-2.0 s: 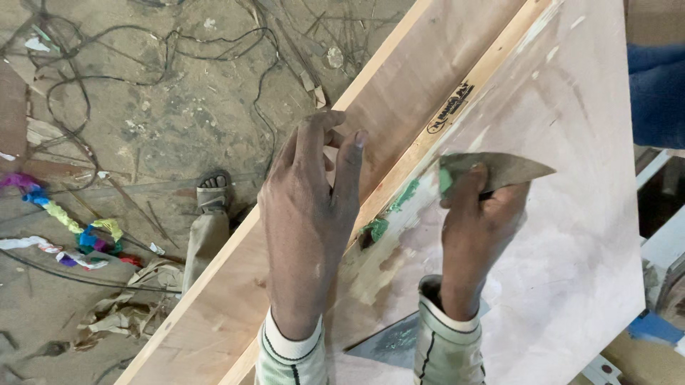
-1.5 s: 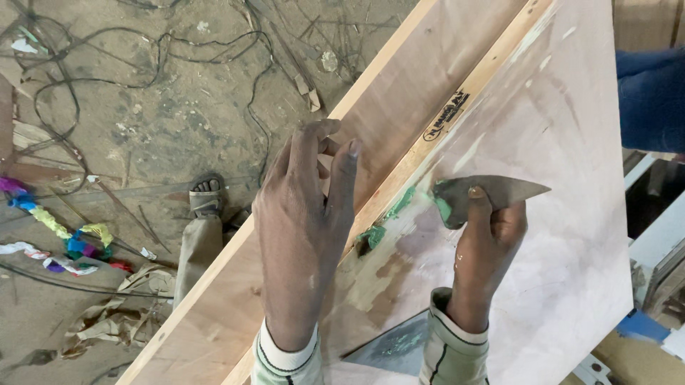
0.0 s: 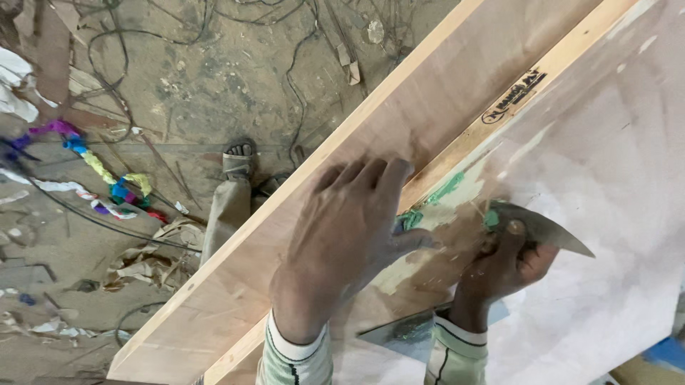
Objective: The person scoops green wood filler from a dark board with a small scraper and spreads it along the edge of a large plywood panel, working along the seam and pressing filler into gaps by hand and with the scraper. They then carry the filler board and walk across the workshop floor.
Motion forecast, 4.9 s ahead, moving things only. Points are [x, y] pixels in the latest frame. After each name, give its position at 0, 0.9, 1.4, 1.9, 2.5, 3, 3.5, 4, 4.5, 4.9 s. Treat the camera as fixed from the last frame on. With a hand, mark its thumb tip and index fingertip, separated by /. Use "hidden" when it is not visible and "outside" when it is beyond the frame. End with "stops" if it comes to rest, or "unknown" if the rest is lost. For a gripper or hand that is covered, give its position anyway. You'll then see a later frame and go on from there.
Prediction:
small metal scraper: [532, 227] [524, 222] [519, 220] [515, 219] [437, 215] [452, 193] [448, 183] [488, 191] [547, 134] [507, 190]
left hand: [436, 240]/[406, 173] [408, 210]/[397, 188] [398, 201]/[395, 182] [407, 200]/[397, 182] [395, 191]/[397, 181] [407, 198]/[400, 182] [406, 199]/[403, 181] [410, 222]/[400, 202] [407, 219]/[400, 199] [409, 213]/[400, 194]
right hand: [516, 221]/[519, 218] [505, 215]/[511, 223] [501, 215]/[507, 221] [500, 216]/[511, 217] [434, 230]/[435, 214] [435, 204]/[446, 201] [429, 197]/[450, 207] [484, 199]/[488, 193] [538, 136]/[540, 137] [507, 195]/[515, 188]

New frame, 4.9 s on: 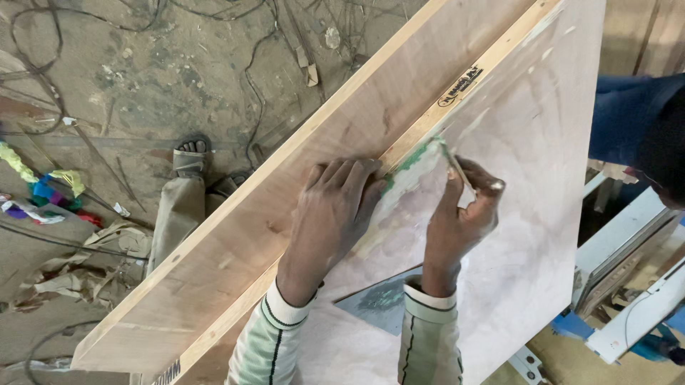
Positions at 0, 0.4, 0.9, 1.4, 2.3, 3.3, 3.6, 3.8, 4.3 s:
small metal scraper: [456, 167] [427, 187] [414, 212] [433, 189] [412, 227] [381, 220] [438, 248] [426, 271] [408, 356]
left hand: [381, 184]/[373, 168] [378, 181]/[373, 165] [371, 184]/[376, 162] [373, 183]/[379, 163] [351, 212]/[365, 174] [359, 196]/[364, 154] [364, 198]/[369, 155] [364, 200]/[376, 159] [354, 174]/[371, 145]
right hand: [456, 171]/[462, 165] [427, 189]/[427, 175] [411, 210]/[411, 200] [427, 184]/[421, 171] [402, 225]/[405, 214] [384, 231]/[386, 213] [433, 256]/[431, 235] [413, 268]/[415, 251] [397, 347]/[402, 338]

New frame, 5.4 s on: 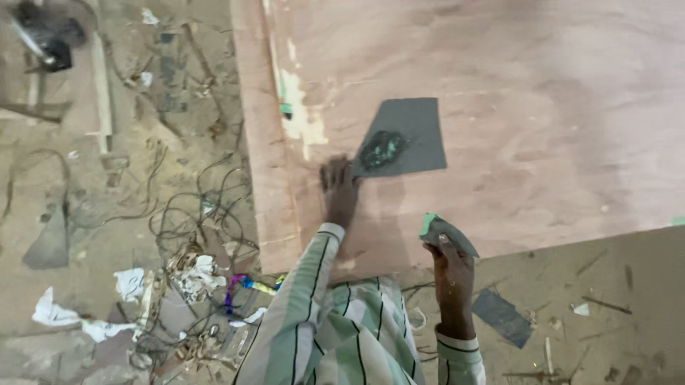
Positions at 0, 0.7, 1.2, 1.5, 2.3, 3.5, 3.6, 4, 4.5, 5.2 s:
small metal scraper: [448, 233] [392, 239] [368, 242] [392, 318] [365, 380] [480, 351] [512, 337] [572, 227] [630, 185] [627, 188]
dark grey filler board: [402, 139] [359, 181] [351, 185] [360, 235] [377, 363] [499, 317] [522, 300] [565, 193] [618, 152] [616, 160]
left hand: [364, 173]/[350, 155] [322, 224]/[308, 203] [308, 220]/[303, 200] [325, 277]/[319, 272] [337, 331]/[339, 330] [478, 264]/[473, 267] [491, 247]/[488, 254] [520, 171]/[525, 174] [566, 137]/[569, 144] [572, 138]/[573, 147]
right hand: [446, 239]/[441, 232] [384, 246]/[382, 236] [370, 250]/[377, 244] [400, 331]/[408, 323] outside [501, 360]/[505, 357] [552, 363]/[551, 351] [651, 251]/[654, 245] [663, 221]/[662, 220] [655, 225]/[650, 224]

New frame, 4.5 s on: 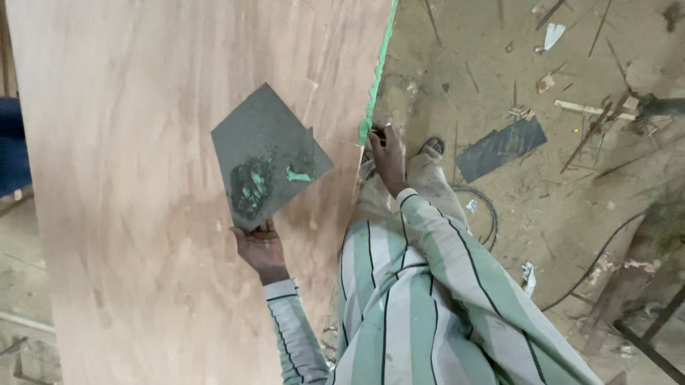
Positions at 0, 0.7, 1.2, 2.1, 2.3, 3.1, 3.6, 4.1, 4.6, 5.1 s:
small metal scraper: [305, 159] [315, 144] [320, 93] [311, 46] stops
dark grey filler board: [265, 156] [281, 140] [282, 96] [275, 49] stops
left hand: [229, 230]/[241, 219] [239, 202]/[253, 193] [240, 163]/[256, 151] [268, 133]/[268, 142] stops
right hand: [366, 127]/[369, 116] [377, 116]/[376, 117] [428, 104]/[425, 96] outside/[405, 1] outside outside outside outside outside outside

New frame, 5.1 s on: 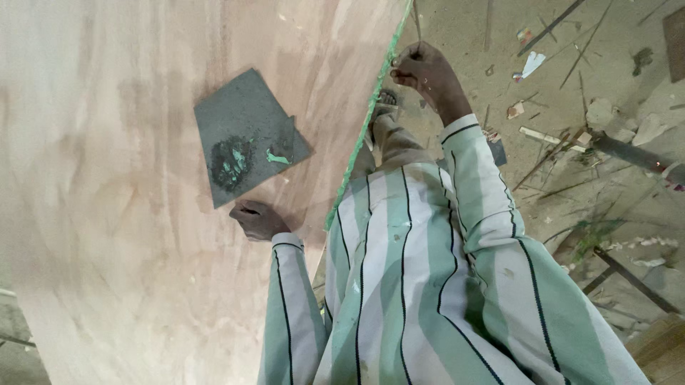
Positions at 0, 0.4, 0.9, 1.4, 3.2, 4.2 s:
small metal scraper: [283, 143] [283, 143] [283, 143] [283, 143] [264, 107] [555, 172]
dark grey filler board: [246, 137] [246, 137] [246, 137] [246, 137] [236, 123] [520, 191]
left hand: [240, 196]/[240, 204] [239, 197]/[239, 204] [236, 196]/[238, 205] [234, 197]/[235, 204] [252, 178]/[222, 185] [391, 174]/[382, 168]
right hand: [391, 54]/[396, 54] [400, 42]/[398, 50] [388, 45]/[389, 49] [396, 35]/[393, 41] [431, 142]/[429, 139] [521, 222]/[523, 218]

